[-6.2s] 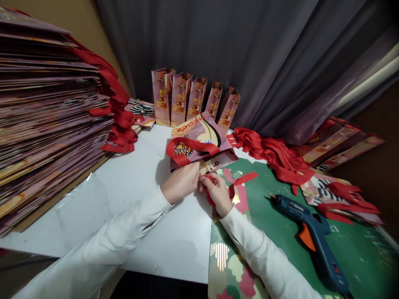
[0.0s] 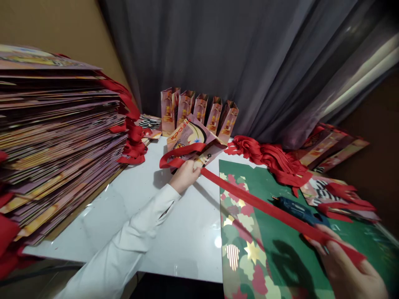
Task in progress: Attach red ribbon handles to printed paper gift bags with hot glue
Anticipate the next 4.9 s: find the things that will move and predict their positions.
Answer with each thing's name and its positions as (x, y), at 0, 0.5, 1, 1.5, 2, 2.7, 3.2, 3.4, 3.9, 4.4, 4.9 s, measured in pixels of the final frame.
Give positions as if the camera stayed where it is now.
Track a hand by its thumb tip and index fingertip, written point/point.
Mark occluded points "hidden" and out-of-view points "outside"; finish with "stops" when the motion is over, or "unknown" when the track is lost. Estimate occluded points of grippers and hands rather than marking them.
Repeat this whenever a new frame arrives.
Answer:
red ribbon handle: (274, 212) (225, 192) (208, 176) (209, 174) (211, 181) (213, 180) (214, 190) (214, 190) (215, 188) (223, 192) (224, 193)
left hand: (200, 166)/(198, 161) (203, 169)/(200, 161) (204, 172)/(205, 166) (204, 173)/(208, 161) (207, 178)/(213, 173) (208, 175)/(209, 162) (209, 176)/(210, 163) (210, 176)/(209, 162) (210, 176)/(210, 162) (210, 175)/(208, 161) (213, 174)/(209, 163)

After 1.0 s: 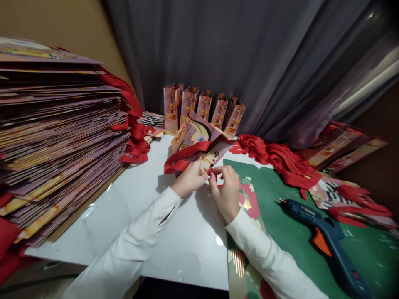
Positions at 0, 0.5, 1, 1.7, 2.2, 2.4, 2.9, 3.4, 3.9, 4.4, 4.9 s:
red ribbon handle: (213, 177) (213, 174) (216, 181) (218, 181) (219, 191) (219, 192) (220, 189) (229, 194) (229, 194) (225, 192) (226, 191)
left hand: (208, 173)/(210, 166) (209, 173)/(212, 161) (212, 179)/(218, 173) (212, 175)/(213, 162) (214, 177)/(215, 162) (214, 176)/(213, 162) (215, 176)/(215, 162) (214, 176)/(212, 160) (218, 175)/(213, 162) (214, 177)/(215, 164) (213, 166)/(211, 156)
right hand: (213, 173)/(212, 173) (213, 172)/(212, 175) (215, 177)/(215, 179) (217, 176)/(216, 177) (218, 175)/(219, 178) (218, 174)/(219, 177) (219, 175)/(221, 178) (245, 167)/(243, 180) (234, 169)/(228, 174) (221, 175)/(220, 186) (228, 195)/(228, 209)

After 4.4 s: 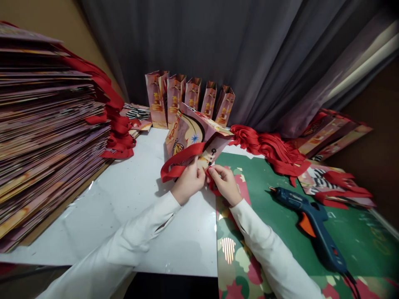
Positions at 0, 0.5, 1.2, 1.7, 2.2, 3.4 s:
pink butterfly-print gift bag: (196, 135) (191, 131) (181, 136) (183, 143) (183, 147) (181, 146)
red ribbon handle: (214, 184) (214, 183) (268, 201) (217, 210) (217, 215) (216, 216)
left hand: (203, 170)/(204, 157) (201, 158)/(199, 148) (190, 165)/(193, 160) (191, 174)/(190, 177) (199, 174)/(197, 176) (196, 173)/(193, 177)
right hand: (209, 167)/(209, 179) (216, 188)/(217, 201) (324, 223)/(321, 220) (205, 169)/(208, 175) (202, 176)/(207, 184) (205, 173)/(208, 181)

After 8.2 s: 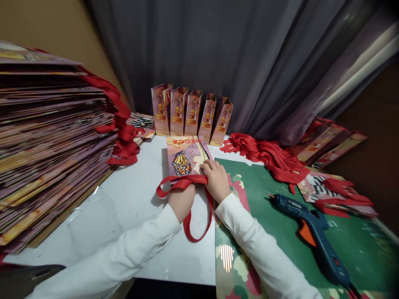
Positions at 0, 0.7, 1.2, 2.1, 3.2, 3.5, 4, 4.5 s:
red ribbon handle: (196, 239) (192, 238) (192, 240) (191, 238) (192, 239) (190, 238) (187, 225) (196, 227)
left hand: (192, 186)/(199, 185) (177, 200)/(196, 192) (174, 203)/(196, 194) (176, 205)/(196, 196) (173, 204)/(198, 194) stops
right hand: (203, 172)/(199, 168) (204, 178)/(202, 165) (188, 154)/(190, 155) (193, 176)/(197, 183) (214, 184)/(208, 186) (194, 177)/(193, 183) (183, 230)/(181, 218) (194, 237)/(188, 222)

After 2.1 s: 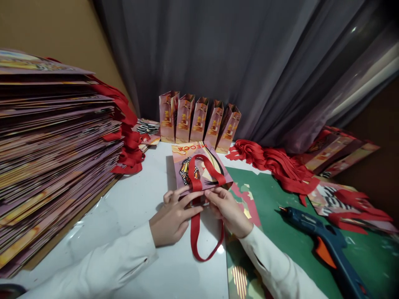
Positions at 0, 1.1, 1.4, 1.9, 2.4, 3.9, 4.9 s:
red ribbon handle: (203, 259) (203, 258) (203, 259) (196, 242) (206, 244) (220, 267) (224, 255)
right hand: (205, 189)/(207, 195) (225, 197)/(218, 198) (205, 190)/(203, 195) (194, 249)/(191, 234) (205, 257)/(198, 239) (227, 224)/(216, 218) (214, 223)/(213, 205)

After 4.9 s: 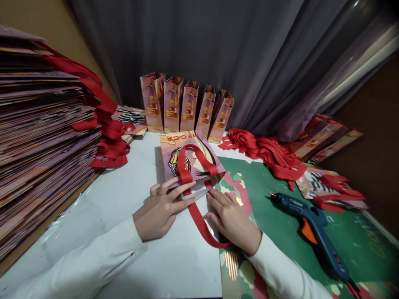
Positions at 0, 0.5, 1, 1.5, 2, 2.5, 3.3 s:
blue hot glue gun: (310, 220) (310, 217) (287, 211) (257, 202) (220, 183) (217, 182) (226, 182)
right hand: (206, 214)/(204, 196) (310, 224)/(326, 225) unknown

